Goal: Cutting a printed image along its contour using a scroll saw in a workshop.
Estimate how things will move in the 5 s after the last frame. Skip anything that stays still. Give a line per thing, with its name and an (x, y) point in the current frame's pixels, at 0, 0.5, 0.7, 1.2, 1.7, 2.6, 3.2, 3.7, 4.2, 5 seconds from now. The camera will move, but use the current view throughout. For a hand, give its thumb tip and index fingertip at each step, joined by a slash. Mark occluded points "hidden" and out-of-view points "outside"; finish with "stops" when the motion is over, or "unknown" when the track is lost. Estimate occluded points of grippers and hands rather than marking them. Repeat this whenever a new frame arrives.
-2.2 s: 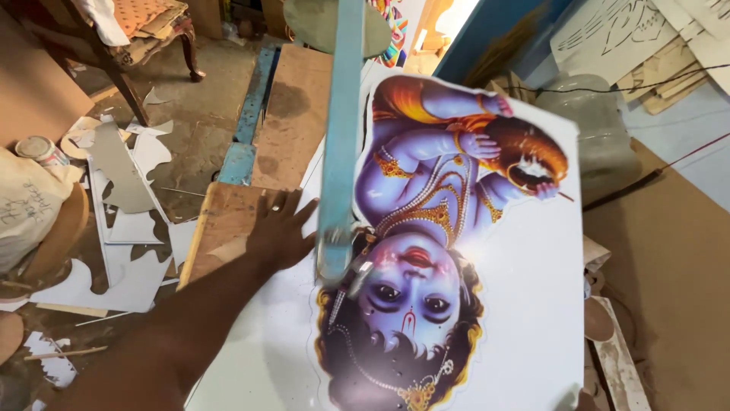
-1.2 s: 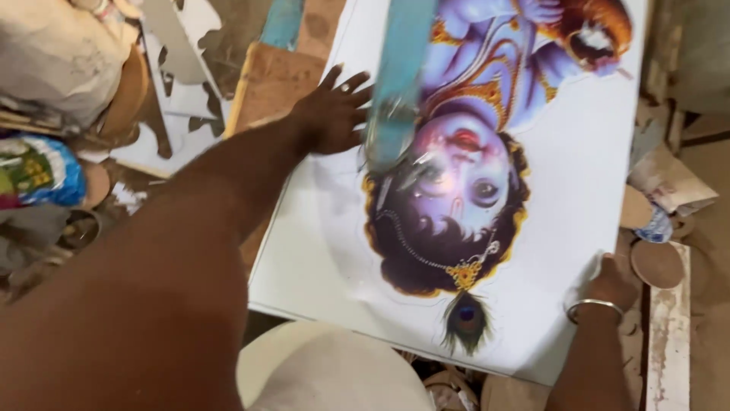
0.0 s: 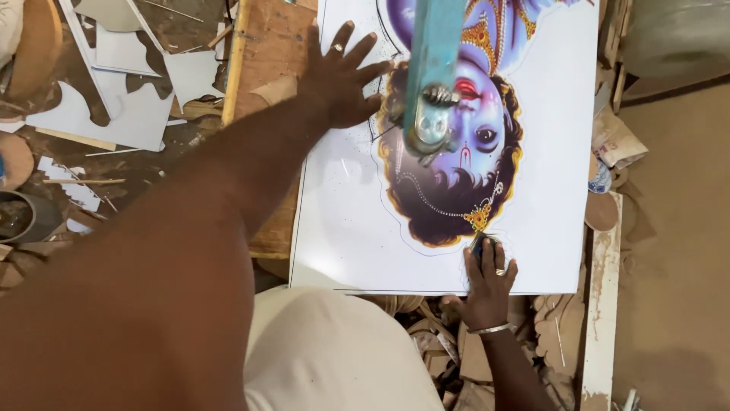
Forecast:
white board printed with a baby Krishna image: (465, 89) (468, 79) (466, 72) (469, 80) (469, 86) (464, 132) (466, 134) (469, 129) (473, 126) (469, 140)
left hand: (380, 100)/(388, 62) (389, 97)/(390, 57) (389, 95)/(387, 56) (389, 97)/(390, 56) (387, 100)/(389, 57) (387, 109)/(402, 74) (377, 104)/(380, 72) (376, 102)/(381, 72) (378, 102)/(381, 74) (378, 110)/(381, 78)
right hand: (440, 297)/(468, 250) (461, 282)/(483, 236) (467, 276)/(487, 229) (477, 258)/(501, 225) (552, 264)/(534, 262) (490, 351)/(472, 341) (474, 351)/(459, 341) (487, 348)/(471, 336) (497, 338)/(479, 330) (480, 363)/(466, 355)

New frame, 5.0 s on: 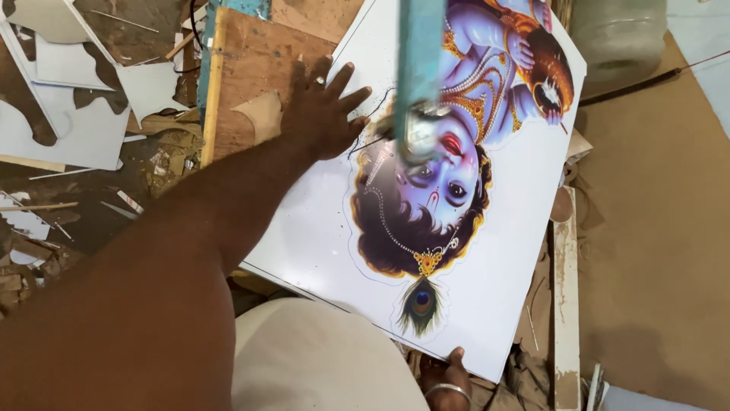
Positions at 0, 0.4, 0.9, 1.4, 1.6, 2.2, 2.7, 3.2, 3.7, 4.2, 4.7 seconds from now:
white board printed with a baby Krishna image: (449, 144) (450, 150) (453, 152) (462, 157) (461, 161) (457, 172) (452, 185) (444, 191) (463, 176) (471, 141) (472, 140)
left hand: (366, 118)/(367, 86) (365, 122)/(366, 87) (371, 123)/(371, 88) (386, 128)/(389, 95) (388, 131)/(390, 99) (387, 135)/(390, 103) (386, 138)/(391, 106) (387, 138)/(396, 106) (393, 136)/(396, 100) (394, 126)/(392, 88) (393, 125)/(391, 87)
right hand: (462, 350)/(449, 343) (457, 356)/(439, 351) (464, 402)/(448, 397) (450, 369)/(440, 365) (451, 362)/(442, 358) (436, 377)/(420, 373) (406, 396)/(378, 395) outside/(371, 400) (428, 378)/(417, 372) (475, 335)/(461, 326) (477, 331)/(468, 320)

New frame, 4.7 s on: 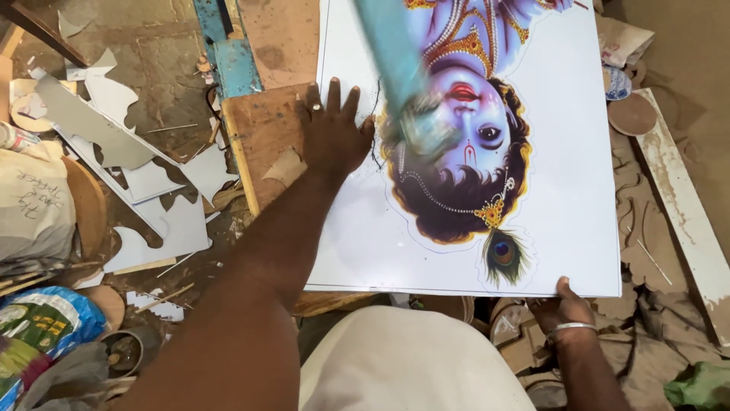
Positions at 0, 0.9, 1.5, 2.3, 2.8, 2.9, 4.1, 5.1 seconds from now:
white board printed with a baby Krishna image: (462, 91) (462, 92) (461, 93) (468, 103) (472, 114) (471, 108) (465, 91) (468, 86)
right hand: (563, 276)/(553, 267) (564, 274)/(554, 268) (562, 275)/(555, 270) (559, 298)/(540, 292) (552, 313)/(534, 309) (556, 309)/(538, 300) (565, 278)/(553, 268) (572, 275)/(555, 267)

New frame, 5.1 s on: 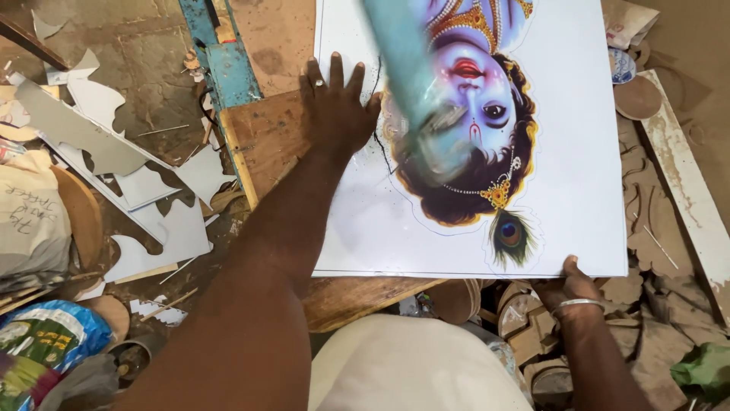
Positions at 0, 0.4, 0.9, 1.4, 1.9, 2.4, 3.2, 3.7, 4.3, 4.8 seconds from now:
white board printed with a baby Krishna image: (465, 69) (477, 48) (472, 37) (477, 13) (456, 19) outside outside outside outside (458, 6)
left hand: (378, 95)/(359, 62) (386, 86)/(369, 47) (388, 67)/(369, 24) (370, 58)/(356, 10) outside outside (388, 62)/(363, 20) (382, 57)/(360, 20) (377, 56)/(355, 16) (377, 68)/(356, 26)
right hand: (572, 257)/(556, 250) (588, 245)/(578, 248) (606, 146)/(596, 164) (608, 130)/(596, 159) (578, 135)/(576, 157) (595, 117)/(585, 154) (605, 93)/(604, 116) (608, 78)/(604, 97) (605, 76)/(606, 96) (608, 95)/(607, 114)

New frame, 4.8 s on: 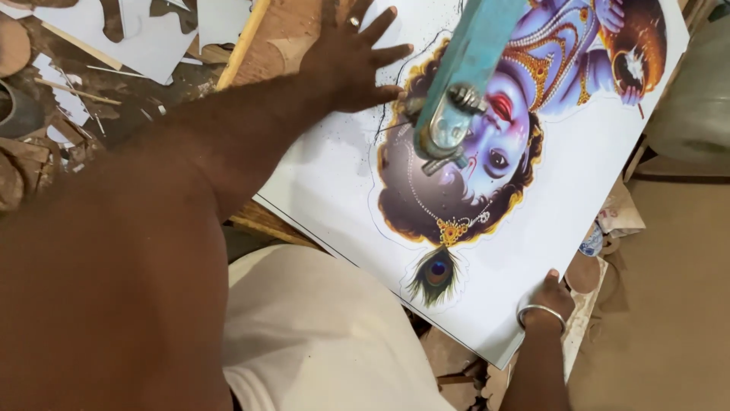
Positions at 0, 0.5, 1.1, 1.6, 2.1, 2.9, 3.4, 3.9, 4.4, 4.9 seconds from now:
white board printed with a baby Krishna image: (500, 106) (498, 97) (500, 101) (500, 83) (502, 76) (490, 93) (493, 104) (495, 123) (496, 134) (493, 148)
left hand: (398, 95)/(408, 46) (399, 85)/(405, 36) (398, 87)/(405, 37) (398, 87)/(398, 35) (397, 81)/(396, 30) (389, 111)/(388, 71) (396, 114)/(398, 76) (398, 115)/(404, 83) (401, 120)/(410, 86) (399, 123)/(411, 89)
right hand: (554, 270)/(543, 284) (558, 256)/(545, 271) (570, 261)/(558, 271) (583, 236)/(572, 258) (586, 225)/(571, 244) (574, 237)/(565, 253) (569, 256)/(556, 271) (554, 277)/(539, 292) (542, 297)/(522, 312) (521, 319)/(499, 332)

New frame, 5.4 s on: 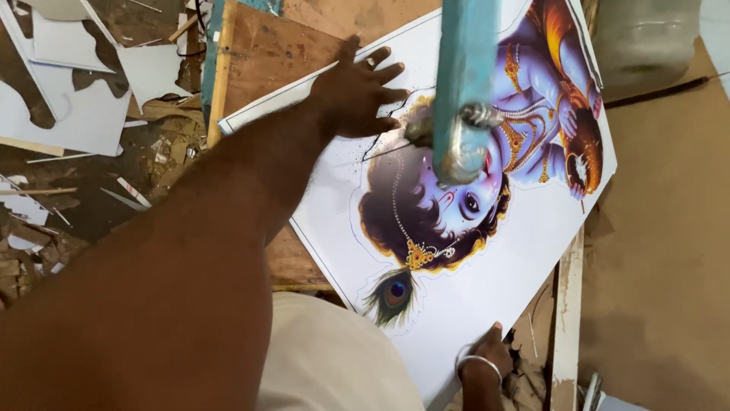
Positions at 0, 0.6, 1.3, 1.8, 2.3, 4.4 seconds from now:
white board printed with a baby Krishna image: (485, 159) (476, 168) (472, 172) (473, 173) (479, 167) (506, 107)
left hand: (394, 125)/(404, 94) (392, 123)/(404, 94) (391, 123)/(404, 93) (391, 123)/(405, 94) (392, 122)/(407, 94) (418, 115)/(416, 60)
right hand: (500, 324)/(477, 343) (484, 336)/(462, 352) (473, 344)/(451, 352) (469, 341)/(447, 356) (480, 340)/(467, 346) (505, 270)/(520, 263)

